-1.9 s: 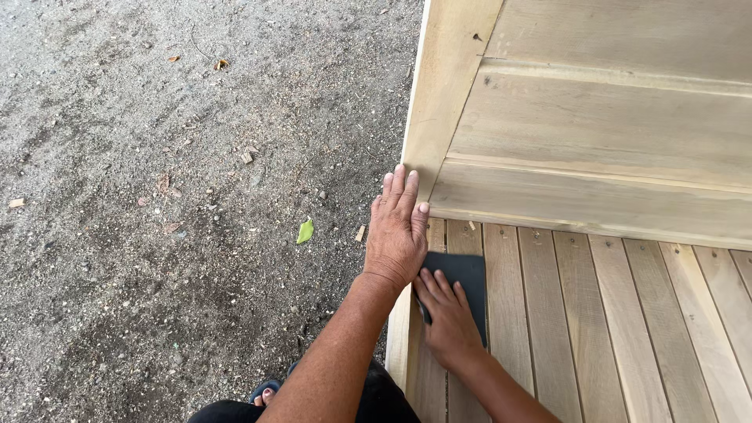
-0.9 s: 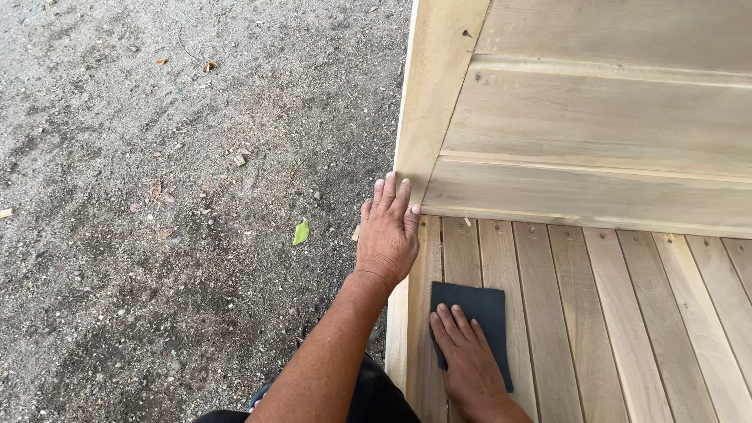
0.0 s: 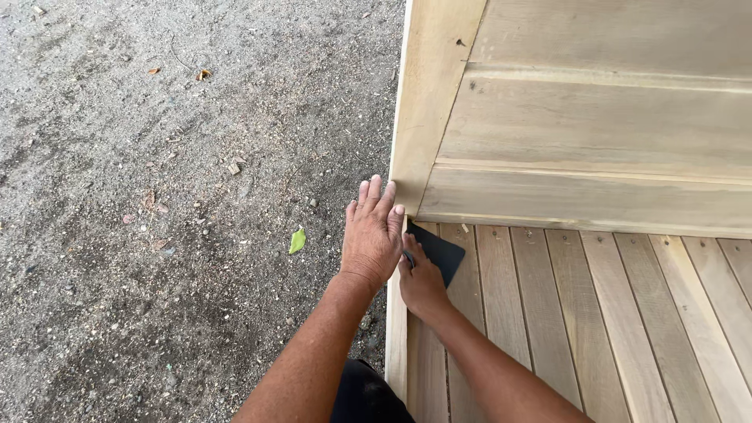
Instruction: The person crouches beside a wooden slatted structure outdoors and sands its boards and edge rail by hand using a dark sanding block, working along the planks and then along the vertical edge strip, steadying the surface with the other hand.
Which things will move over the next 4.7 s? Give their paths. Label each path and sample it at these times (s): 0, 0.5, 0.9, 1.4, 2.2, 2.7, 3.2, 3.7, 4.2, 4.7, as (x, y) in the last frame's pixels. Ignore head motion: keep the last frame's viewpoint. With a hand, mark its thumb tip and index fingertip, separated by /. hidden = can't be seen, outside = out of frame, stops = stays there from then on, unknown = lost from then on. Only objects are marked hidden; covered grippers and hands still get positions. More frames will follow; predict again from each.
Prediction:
dark sandpaper sheet: (434, 256) (431, 265) (424, 295) (425, 309) (429, 255) (430, 270) (421, 288) (422, 312) (433, 317) (443, 309)
left hand: (400, 207)/(390, 183) (406, 215)/(396, 190) (404, 209)/(395, 183) (405, 206)/(396, 181) (406, 212)/(398, 199) (417, 213)/(411, 219) (410, 208)/(404, 217) (419, 204)/(409, 211) (414, 207)/(401, 221) (418, 208)/(411, 214)
right hand: (399, 257)/(404, 233) (395, 279)/(392, 254) (396, 320)/(384, 292) (393, 329)/(388, 295) (392, 267)/(392, 242) (395, 282)/(395, 262) (393, 316)/(382, 288) (395, 338)/(391, 302) (393, 336)/(405, 295) (405, 323)/(413, 285)

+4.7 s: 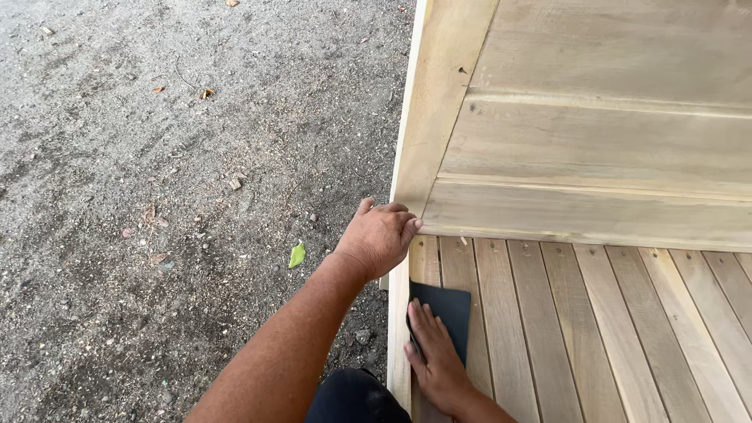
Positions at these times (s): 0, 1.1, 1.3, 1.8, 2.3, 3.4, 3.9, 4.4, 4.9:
dark sandpaper sheet: (442, 322) (463, 316) (468, 338) (468, 356) (450, 314) (458, 286) (483, 278) (510, 284) (527, 310)
left hand: (417, 222)/(410, 228) (446, 226)/(430, 231) (459, 226)/(443, 229) (455, 221)/(441, 223) (458, 226)/(444, 228) (474, 231)/(460, 208) (474, 261)/(462, 201) (464, 251)/(461, 196) (473, 257)/(474, 202)
right hand: (404, 336)/(412, 298) (428, 333)/(430, 298) (432, 356)/(434, 320) (436, 377)/(433, 339) (426, 338)/(415, 298) (415, 305)/(410, 283) (448, 296)/(441, 275) (475, 292)/(472, 263) (494, 316)/(486, 287)

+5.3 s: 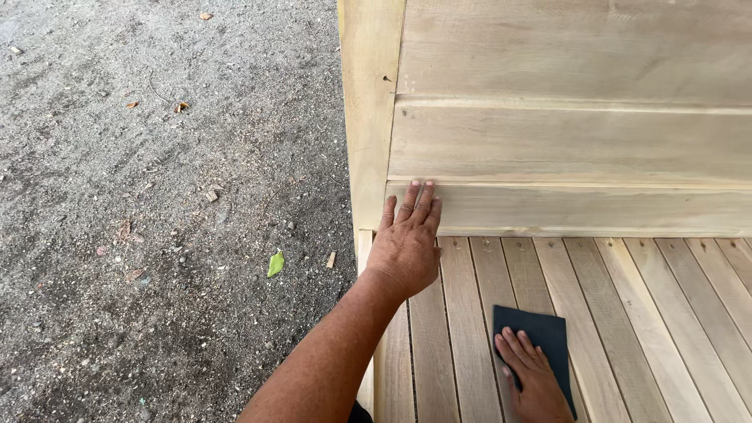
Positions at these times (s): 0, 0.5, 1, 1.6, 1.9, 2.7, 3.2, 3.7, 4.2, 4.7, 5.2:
dark sandpaper sheet: (533, 350) (543, 316) (561, 288) (534, 289) (495, 338) (421, 291) (402, 289) (392, 321) (395, 325) (400, 317) (412, 394)
left hand: (435, 248)/(434, 198) (450, 250)/(445, 200) (446, 252)/(440, 203) (447, 246)/(441, 200) (448, 247)/(446, 200) (402, 231)/(408, 200) (374, 233)/(391, 206) (386, 239)/(402, 223) (384, 240)/(402, 226) (387, 251)/(410, 240) (396, 272)/(421, 268)
right hand: (497, 359)/(488, 324) (506, 317)/(503, 286) (520, 285)/(521, 260) (490, 286)/(494, 260) (463, 353)/(455, 318) (383, 296)/(380, 272) (367, 292)/(370, 264) (366, 347)/(358, 315) (374, 359)/(358, 314) (369, 334)/(374, 298) (380, 370)/(389, 344)

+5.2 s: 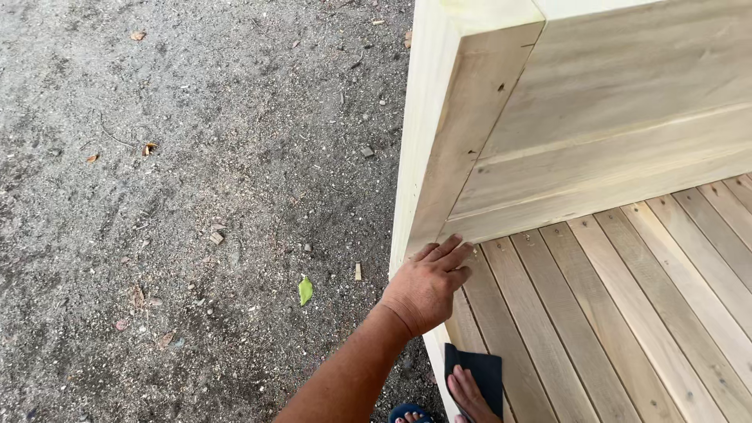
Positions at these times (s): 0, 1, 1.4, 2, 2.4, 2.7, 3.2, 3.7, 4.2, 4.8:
dark sandpaper sheet: (475, 381) outside (509, 358) (449, 355) (443, 368) (418, 311) (412, 300) (424, 315) (422, 319) (414, 294)
left hand: (444, 282)/(466, 271) (477, 360)/(497, 347) (483, 343)/(501, 343) (449, 366)/(453, 320) (465, 388)/(463, 336) (443, 332)/(438, 287) (444, 312)/(434, 274) (457, 321)/(440, 287) (449, 332)/(448, 297) (448, 300)/(442, 274)
right hand: (439, 367)/(438, 340) outside/(481, 415) (557, 358)/(523, 341) (530, 335)/(523, 316) (486, 308)/(485, 284) (481, 302)/(477, 280) (478, 296)/(474, 277) (485, 307)/(481, 291) (478, 313)/(478, 292) (480, 309)/(482, 288)

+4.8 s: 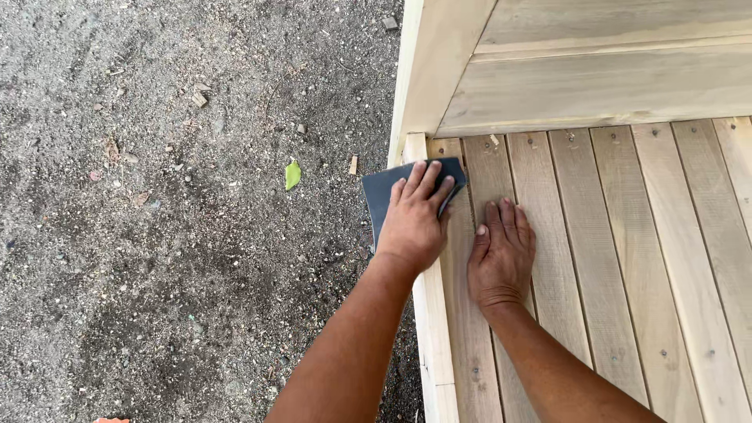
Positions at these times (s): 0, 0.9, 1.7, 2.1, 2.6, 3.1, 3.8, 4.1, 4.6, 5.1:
dark sandpaper sheet: (411, 197) (417, 244) (416, 235) (414, 281) (413, 262) (409, 208) (409, 237) (401, 196) stops
left hand: (448, 210)/(448, 180) (453, 258)/(443, 210) (455, 239)/(433, 201) (447, 301)/(436, 249) (421, 266)/(420, 262) (414, 201)/(425, 213) (415, 221)/(426, 230) (405, 189)/(417, 203) (407, 194)/(423, 205) (405, 197)/(417, 210)
right hand: (483, 226)/(491, 204) (483, 244)/(491, 208) (481, 240)/(490, 209) (483, 239)/(489, 206) (481, 222)/(498, 187) (469, 207)/(500, 178) (460, 205)/(499, 174) (460, 208)/(497, 177) stops

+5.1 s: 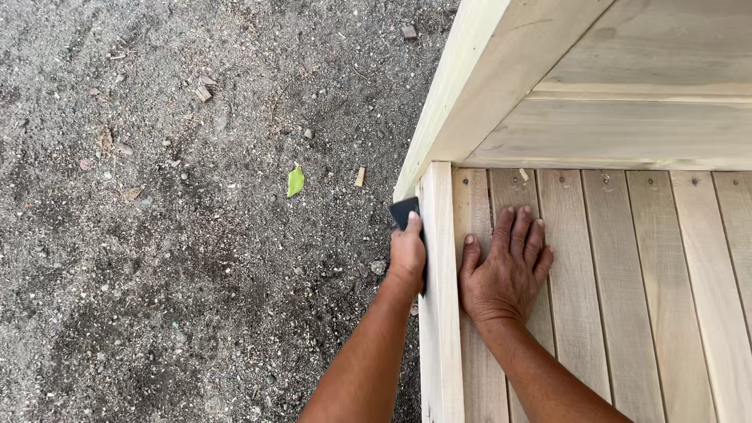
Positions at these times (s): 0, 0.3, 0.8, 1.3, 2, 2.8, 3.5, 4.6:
dark sandpaper sheet: (407, 219) (407, 221) (409, 205) (411, 208) (410, 213) (412, 203) (412, 258) (411, 283)
left hand: (413, 218)/(423, 230) (413, 217)/(421, 231) (417, 216)/(427, 225) (421, 216)/(421, 226) (416, 216)/(420, 231) (424, 206)/(429, 214) (421, 251)/(433, 255) (418, 266)/(433, 277)
right hand: (471, 239)/(511, 209) (469, 240)/(511, 210) (468, 240)/(509, 211) (467, 239)/(509, 210) (468, 240)/(509, 211) (467, 241)/(508, 212) (471, 236)/(510, 207) (468, 285)/(499, 250)

